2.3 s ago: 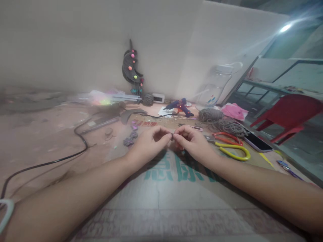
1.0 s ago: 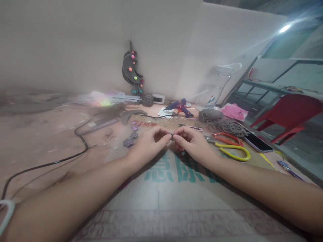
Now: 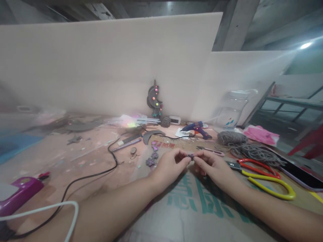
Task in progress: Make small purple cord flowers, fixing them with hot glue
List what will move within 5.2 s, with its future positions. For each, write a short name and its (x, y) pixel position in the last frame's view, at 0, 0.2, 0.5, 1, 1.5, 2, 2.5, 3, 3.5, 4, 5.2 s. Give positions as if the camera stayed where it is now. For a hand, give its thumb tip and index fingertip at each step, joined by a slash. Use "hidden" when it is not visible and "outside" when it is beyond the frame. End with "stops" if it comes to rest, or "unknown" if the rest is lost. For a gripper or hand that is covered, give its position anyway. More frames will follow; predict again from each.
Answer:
right hand: (193, 157)/(193, 161) (193, 157)/(194, 162) (192, 158)/(193, 160) (191, 163)/(193, 168) (197, 154)/(199, 157) (197, 155)/(196, 158) (194, 159)/(195, 163) (194, 157)/(195, 162) (194, 158)/(194, 162) (194, 157)/(194, 161) (192, 159)/(193, 164)

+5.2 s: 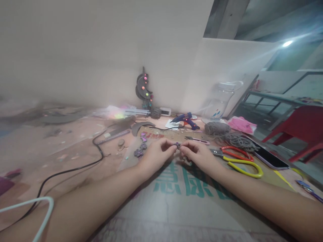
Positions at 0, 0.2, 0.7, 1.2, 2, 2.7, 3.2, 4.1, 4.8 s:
blue hot glue gun: (185, 118) (185, 118) (185, 118) (185, 118) (188, 115) (190, 113) (208, 145) (204, 151) (205, 151)
right hand: (179, 148)/(180, 152) (181, 146)/(182, 151) (185, 143)/(184, 147) (180, 148)/(180, 151) unknown

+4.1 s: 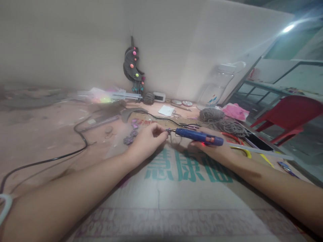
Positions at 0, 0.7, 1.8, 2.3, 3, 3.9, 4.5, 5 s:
blue hot glue gun: (199, 137) (200, 137) (200, 136) (200, 136) (200, 136) (206, 122) (178, 99) (177, 104)
right hand: (191, 143)/(194, 141) (191, 142)/(193, 141) (191, 141)/(194, 140) (190, 140)/(195, 139) (191, 140)/(194, 138) (197, 127)/(196, 136) (176, 106)/(179, 105) (178, 111)/(181, 106)

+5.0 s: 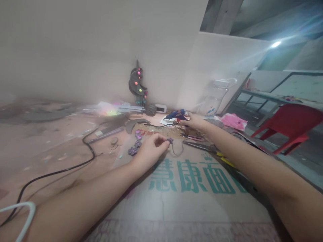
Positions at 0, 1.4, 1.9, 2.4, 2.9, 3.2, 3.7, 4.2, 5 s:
left hand: (170, 142)/(167, 144) (173, 143)/(169, 147) (175, 145)/(172, 147) (175, 147)/(174, 148) (174, 146)/(176, 150) (173, 146)/(175, 151) (172, 144)/(173, 145) (172, 144)/(172, 146) (175, 145)/(174, 145)
right hand: (179, 122)/(182, 117) (179, 140)/(177, 143) (177, 141)/(176, 145) (176, 144)/(176, 147) (176, 144)/(177, 148) (177, 143)/(178, 148) (176, 144)/(177, 147) (174, 142)/(176, 145) (174, 143)/(177, 146)

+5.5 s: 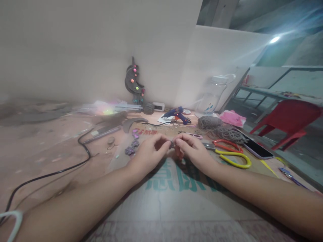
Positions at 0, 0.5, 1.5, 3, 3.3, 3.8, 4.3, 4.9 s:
left hand: (170, 143)/(170, 146) (169, 141)/(169, 144) (167, 139)/(167, 142) (171, 143)/(169, 144) (172, 143)/(168, 145) (172, 145)/(169, 147) (171, 144)/(170, 147) (168, 141)/(166, 137)
right hand: (174, 139)/(175, 146) (172, 139)/(173, 142) (179, 136)/(184, 140) (173, 138)/(175, 146) (172, 139)/(174, 146) (172, 140)/(175, 145) (174, 137)/(173, 147) (170, 144)/(170, 143)

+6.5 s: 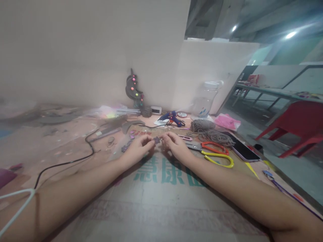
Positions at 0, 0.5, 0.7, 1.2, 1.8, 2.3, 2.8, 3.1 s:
small purple flower with cord tail: (157, 140) (158, 139) (158, 140) (158, 141) (158, 141) (157, 140) (149, 132) (149, 133)
left hand: (157, 141)/(153, 145) (156, 141)/(154, 145) (157, 142)/(156, 144) (157, 142)/(156, 144) (157, 142)/(157, 143) (155, 140)/(155, 142) (149, 133)/(149, 135) (150, 133)/(149, 136)
right hand: (162, 135)/(161, 140) (161, 137)/(161, 142) (160, 139)/(161, 142) (167, 134)/(165, 134) (166, 136)/(167, 139) (165, 136)/(169, 142) (169, 145)/(168, 150) (166, 151)/(167, 156)

